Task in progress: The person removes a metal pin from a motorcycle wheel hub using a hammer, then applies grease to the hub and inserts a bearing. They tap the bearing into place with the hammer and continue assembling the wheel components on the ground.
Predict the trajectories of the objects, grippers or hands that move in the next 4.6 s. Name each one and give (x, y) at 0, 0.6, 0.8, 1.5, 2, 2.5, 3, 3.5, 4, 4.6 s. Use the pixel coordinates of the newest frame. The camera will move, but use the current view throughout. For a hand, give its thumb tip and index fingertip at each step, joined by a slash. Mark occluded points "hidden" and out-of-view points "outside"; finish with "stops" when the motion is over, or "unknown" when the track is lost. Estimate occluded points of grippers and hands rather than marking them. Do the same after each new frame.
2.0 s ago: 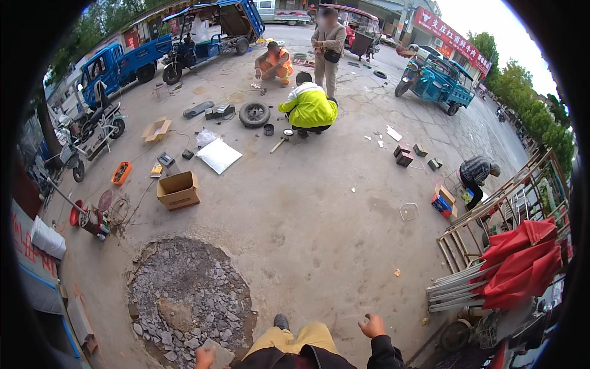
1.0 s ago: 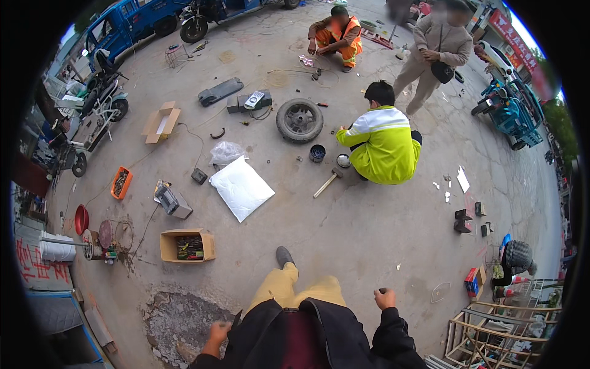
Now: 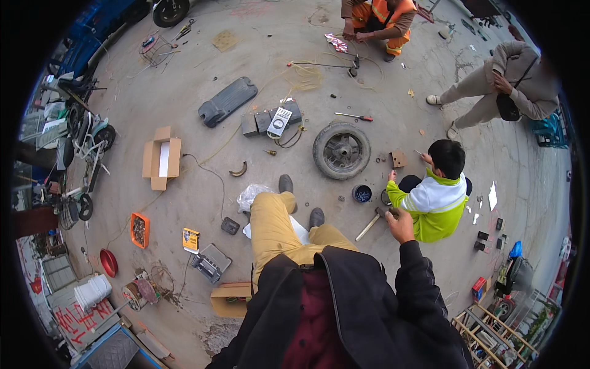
small round bearing: (340, 198) (340, 198) (340, 198) (340, 198) (341, 198) (347, 160) (345, 155) stops
left hand: (256, 300)/(256, 304) (203, 137)/(200, 141) (232, 163)/(228, 162) (301, 111)/(300, 107) (320, 109)/(317, 104) (337, 129)/(333, 118) (338, 131)/(334, 120) (338, 131)/(335, 121) (336, 129)/(332, 118) (330, 122)/(326, 112)
right hand: (387, 214)/(391, 211) (341, 264)/(344, 268) (338, 236)/(342, 238) (342, 212)/(347, 207) (338, 204)/(339, 201) (344, 164)/(349, 159) (342, 159)/(347, 154) (342, 157)/(346, 153) (349, 162)/(355, 159) (368, 228)/(372, 234)

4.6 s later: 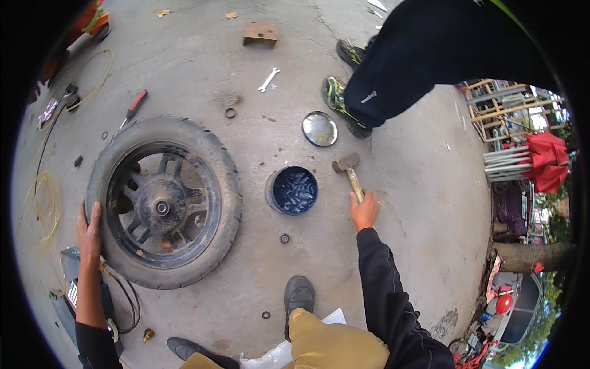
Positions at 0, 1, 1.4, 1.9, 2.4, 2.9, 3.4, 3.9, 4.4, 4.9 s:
wooden-handled hammer: (353, 180) (197, 233) (199, 225) (195, 243) (202, 232) (201, 239) (196, 228) (205, 230) (205, 240) (194, 232)
left hand: (96, 204)/(86, 198) (119, 189)/(98, 173) (122, 188)/(100, 172) (121, 187)/(98, 173) (122, 185)/(101, 170) (123, 184)/(100, 170) (124, 185)/(102, 169) (126, 185)/(104, 170) (123, 185)/(102, 170) (127, 188)/(107, 171)
right hand: (352, 195)/(365, 192) (198, 225)/(195, 243) (195, 212)/(197, 234) (186, 242)/(193, 255) (189, 227)/(196, 244) (195, 236)/(198, 251) (191, 215)/(193, 237) (197, 224)/(200, 242) (199, 237)/(200, 249) (181, 221)/(190, 237)

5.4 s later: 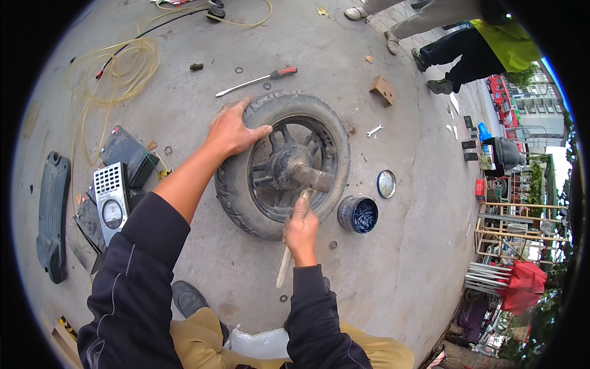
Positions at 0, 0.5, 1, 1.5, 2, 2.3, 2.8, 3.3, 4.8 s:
wooden-handled hammer: (301, 205) (308, 201) (311, 195) (308, 194) (339, 195) (336, 195) (309, 205) (339, 201) (354, 298)
left hand: (269, 131)/(249, 100) (267, 131)/(247, 99) (267, 129)/(246, 97) (268, 130)/(248, 100) (267, 132)/(246, 101) (267, 134)/(246, 103) (266, 131)/(246, 99) (266, 132)/(246, 100) (258, 139)/(238, 101)
right hand: (318, 199)/(300, 216) (309, 195)/(299, 214) (313, 189)/(301, 209) (312, 187)/(301, 207) (335, 186)/(314, 201) (340, 190)/(318, 206) (316, 198)/(298, 216) (353, 194)/(326, 210) (356, 295)/(365, 304)

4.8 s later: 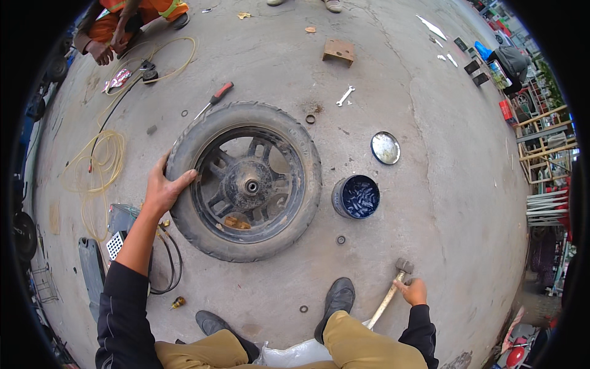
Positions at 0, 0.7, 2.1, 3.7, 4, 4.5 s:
motorcycle wheel with tire: (245, 183) (246, 321) (229, 320) (232, 196) stops
wooden-handled hammer: (394, 289) (367, 308) stops
dark metal pipe: hidden (220, 257) (280, 255) (320, 240) (295, 286) (277, 275)
orange-handled screwdriver: (237, 222) (237, 222) hidden (327, 260) (327, 267) (307, 259)
left hand: (196, 174)/(175, 148) (182, 345)/(147, 304) (171, 341)/(146, 309) (182, 172)/(172, 153) (143, 177)/(135, 171) (147, 169)/(134, 161)
right hand: (395, 284)/(409, 291) (323, 313)/(312, 271) (282, 261)/(287, 259) (314, 227)/(319, 236) (302, 286)/(304, 282) (295, 283)/(289, 274)

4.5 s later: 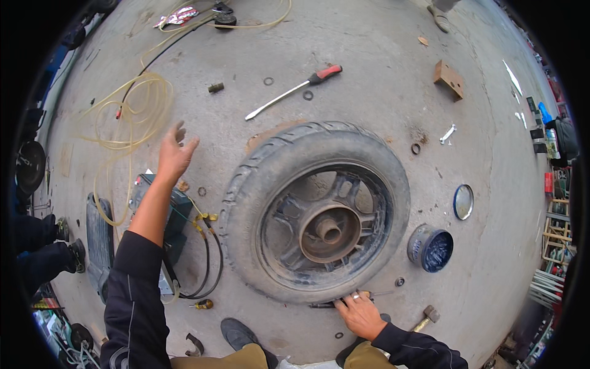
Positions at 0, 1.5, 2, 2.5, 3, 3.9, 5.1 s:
dark metal pipe: (332, 304) (340, 331) stops
orange-handled screwdriver: (367, 295) hidden hidden (362, 312) stops
short metal spacer sleeve: (216, 88) (304, 312) (322, 317) (333, 327) (340, 331) (331, 335) (339, 347)
left hand: (197, 136)/(181, 121) (287, 333)/(283, 318) (317, 336)/(311, 322) (321, 340)/(319, 325) (323, 343)/(320, 329) (315, 344)/(315, 326) (332, 351)/(336, 329)
right hand: (343, 312)/(338, 301) (316, 332)/(315, 310) (337, 336)/(339, 322) (343, 340)/(344, 327) (342, 340)/(344, 326) (343, 344)/(339, 324) (347, 345)/(344, 329)

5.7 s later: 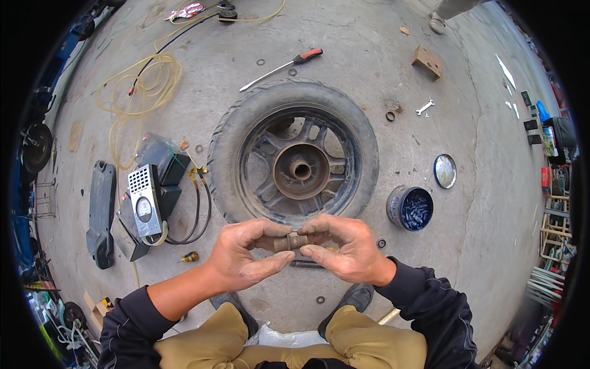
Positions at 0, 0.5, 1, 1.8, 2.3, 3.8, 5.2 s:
short metal spacer sleeve: (291, 242) (290, 236) (288, 230) (303, 170) stops
left hand: (288, 259)/(289, 234) (281, 250)/(286, 229) (278, 244)/(280, 219) (249, 248)/(250, 231) (243, 246)/(244, 229) (226, 124)/(212, 100) (262, 115)/(240, 98)
right hand: (305, 253)/(301, 232) (301, 247)/(298, 229) (303, 236)/(302, 220) (304, 180)/(308, 169) (313, 202)/(318, 198) (403, 248)/(411, 219) (315, 215)/(312, 180)

